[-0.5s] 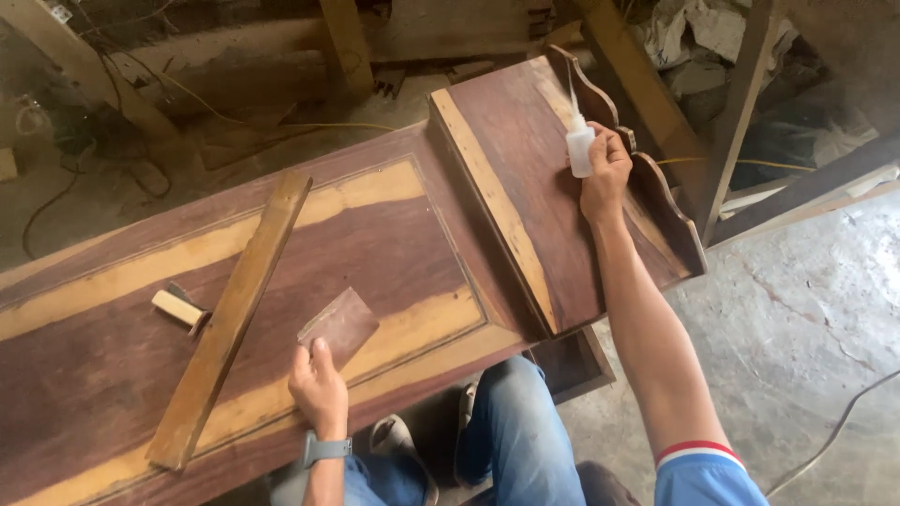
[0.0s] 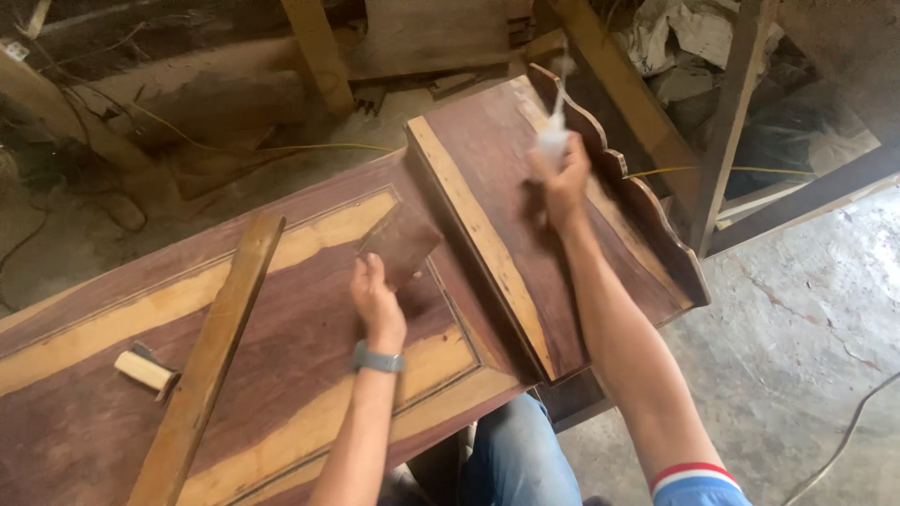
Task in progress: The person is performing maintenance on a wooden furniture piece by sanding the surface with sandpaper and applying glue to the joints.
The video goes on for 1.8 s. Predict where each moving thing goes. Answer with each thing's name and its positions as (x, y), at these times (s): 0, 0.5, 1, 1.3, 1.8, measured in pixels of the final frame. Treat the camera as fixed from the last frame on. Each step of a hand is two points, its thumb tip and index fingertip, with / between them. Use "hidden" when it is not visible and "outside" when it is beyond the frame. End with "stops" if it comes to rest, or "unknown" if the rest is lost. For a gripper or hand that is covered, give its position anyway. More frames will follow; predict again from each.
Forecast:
small white plastic glue bottle: (553, 143) (369, 259) (359, 256) (360, 260) (362, 273)
brown sandpaper sheet: (399, 243) (291, 252) (300, 250) (297, 266) (498, 345)
left hand: (381, 251)/(378, 250) (289, 270)/(286, 270) (287, 258)/(280, 262) (281, 285)/(282, 277) (392, 435)/(391, 428)
right hand: (535, 150)/(545, 142) (372, 287)/(370, 245) (347, 282)/(362, 250) (352, 290)/(371, 248) (506, 379)/(504, 358)

